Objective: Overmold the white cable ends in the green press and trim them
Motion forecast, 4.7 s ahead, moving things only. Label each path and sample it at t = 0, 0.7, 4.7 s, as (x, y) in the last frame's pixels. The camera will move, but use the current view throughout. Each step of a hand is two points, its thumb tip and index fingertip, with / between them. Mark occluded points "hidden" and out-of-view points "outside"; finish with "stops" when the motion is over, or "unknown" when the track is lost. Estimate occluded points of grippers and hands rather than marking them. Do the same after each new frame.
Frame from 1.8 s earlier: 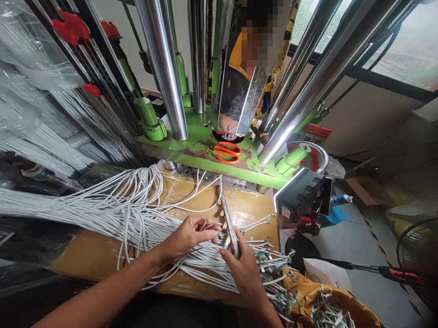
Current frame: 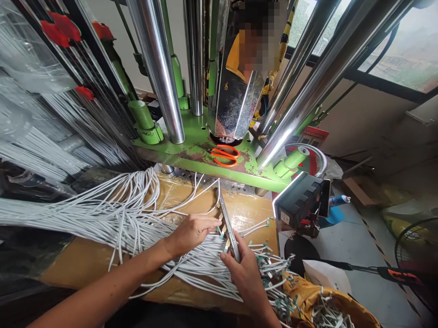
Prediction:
metal fixture bar with pegs: (229, 226) (228, 226) (240, 240)
small bunch of white cables: (205, 231) (205, 230) (212, 242)
small bunch of white cables: (203, 188) (203, 188) (212, 189)
left hand: (210, 226)/(223, 226) (209, 224)/(224, 224) (208, 190)/(208, 198)
right hand: (223, 253)/(230, 231) (223, 253)/(228, 230) (252, 206)/(251, 217)

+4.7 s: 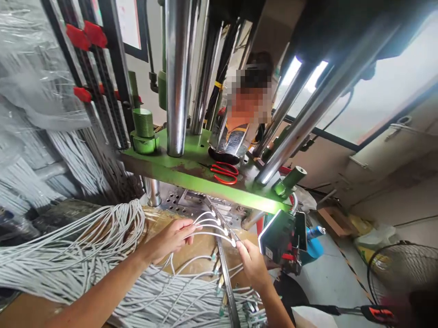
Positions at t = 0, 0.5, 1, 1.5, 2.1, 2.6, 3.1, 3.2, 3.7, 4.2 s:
metal fixture bar with pegs: (227, 282) (227, 282) (227, 282) (232, 273) (215, 223) (213, 210) (211, 199) (212, 199) hidden hidden
metal fixture bar with pegs: (222, 221) (237, 247) (235, 253) stops
small bunch of white cables: (197, 266) (197, 266) (197, 266) (199, 272) (196, 248) (197, 231) (197, 219) (198, 218) (196, 222) (199, 217)
small bunch of white cables: (202, 225) (213, 265) (107, 202) (124, 208) (130, 214) hidden hidden hidden hidden hidden
left hand: (199, 226)/(198, 234) (212, 274)/(208, 287) (120, 201)/(121, 204) (149, 199)/(152, 190) (196, 222)/(198, 202) unknown
right hand: (240, 242)/(239, 255) (252, 276)/(250, 290) (237, 291)/(239, 284) (238, 307)/(236, 285) (228, 246)/(226, 228) unknown

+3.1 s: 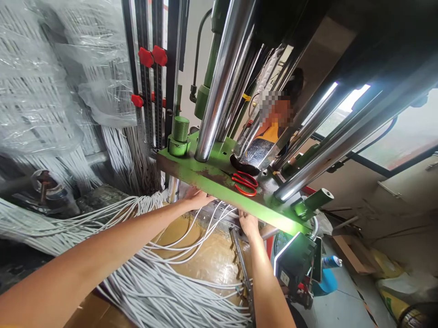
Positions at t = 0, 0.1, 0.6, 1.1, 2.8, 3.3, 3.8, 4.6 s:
metal fixture bar with pegs: (242, 266) (242, 266) (242, 266) (242, 266) (242, 266) (242, 266) (242, 266) (234, 246)
small bunch of white cables: (209, 223) (209, 223) (207, 227) (211, 222) (201, 228) stops
left hand: (217, 199)/(216, 197) (219, 201)/(218, 199) (216, 204)/(221, 205) (213, 201)/(213, 205) unknown

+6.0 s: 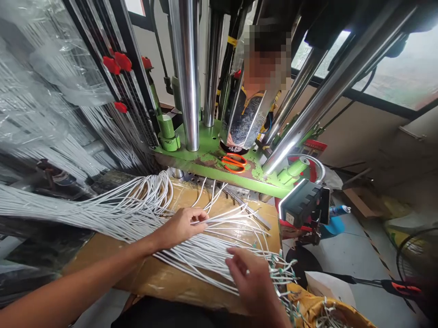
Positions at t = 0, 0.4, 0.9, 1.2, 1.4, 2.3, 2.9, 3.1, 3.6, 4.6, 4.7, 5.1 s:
metal fixture bar with pegs: (247, 209) (247, 209) (247, 209) (247, 209) (247, 209) (234, 215) (230, 222) stops
small bunch of white cables: (222, 219) (232, 252) (224, 276) (205, 270) (203, 263) (205, 253) (211, 259) (210, 259) (211, 260) (206, 235) (204, 233) (207, 236)
right hand: (229, 261)/(225, 256) (241, 243)/(236, 250) (241, 251)/(235, 260) (232, 255)/(234, 228) (224, 251)/(219, 229) (244, 237)/(241, 228) (233, 250)/(233, 229) (233, 250)/(234, 228) (233, 250)/(235, 229) (226, 252)/(233, 230) stops

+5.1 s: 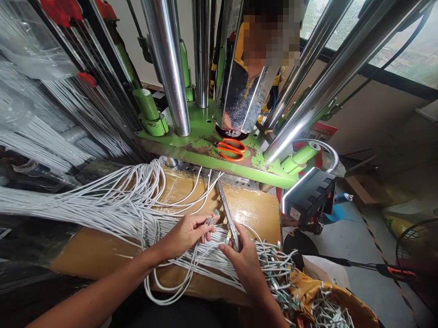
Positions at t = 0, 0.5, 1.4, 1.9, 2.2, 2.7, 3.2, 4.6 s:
metal fixture bar with pegs: (228, 215) (229, 216) (229, 216) (229, 215) (229, 215) (231, 214) (232, 214) (238, 216)
small bunch of white cables: (202, 229) (205, 231) (209, 235) (208, 233) (209, 229) (208, 219) (209, 218) (208, 212)
left hand: (214, 225)/(219, 225) (215, 229)/(217, 230) (212, 232)/(225, 230) (214, 229)/(224, 228) (217, 224)/(221, 219) (215, 215)/(216, 224) (218, 215)/(219, 215) (214, 198)/(221, 196)
right hand: (222, 244)/(231, 221) (224, 245)/(230, 221) (224, 244)/(227, 225) (222, 242)/(229, 221) (224, 242)/(229, 221) (227, 242)/(232, 219) (228, 243)/(232, 220) (234, 244)/(238, 221)

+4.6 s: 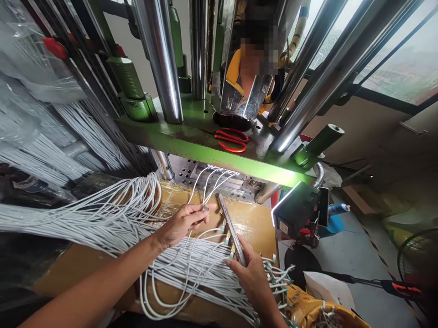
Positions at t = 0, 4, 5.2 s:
metal fixture bar with pegs: (222, 169) (246, 219) (250, 223)
metal fixture bar with pegs: (232, 230) (235, 242) (235, 242)
small bunch of white cables: (206, 185) (228, 220) (237, 229)
small bunch of white cables: (202, 226) (212, 244) (212, 244)
left hand: (208, 212)/(215, 209) (218, 217)/(212, 228) (226, 225)/(213, 239)
right hand: (228, 260)/(233, 235) (262, 234)/(261, 245) (265, 243)/(262, 253)

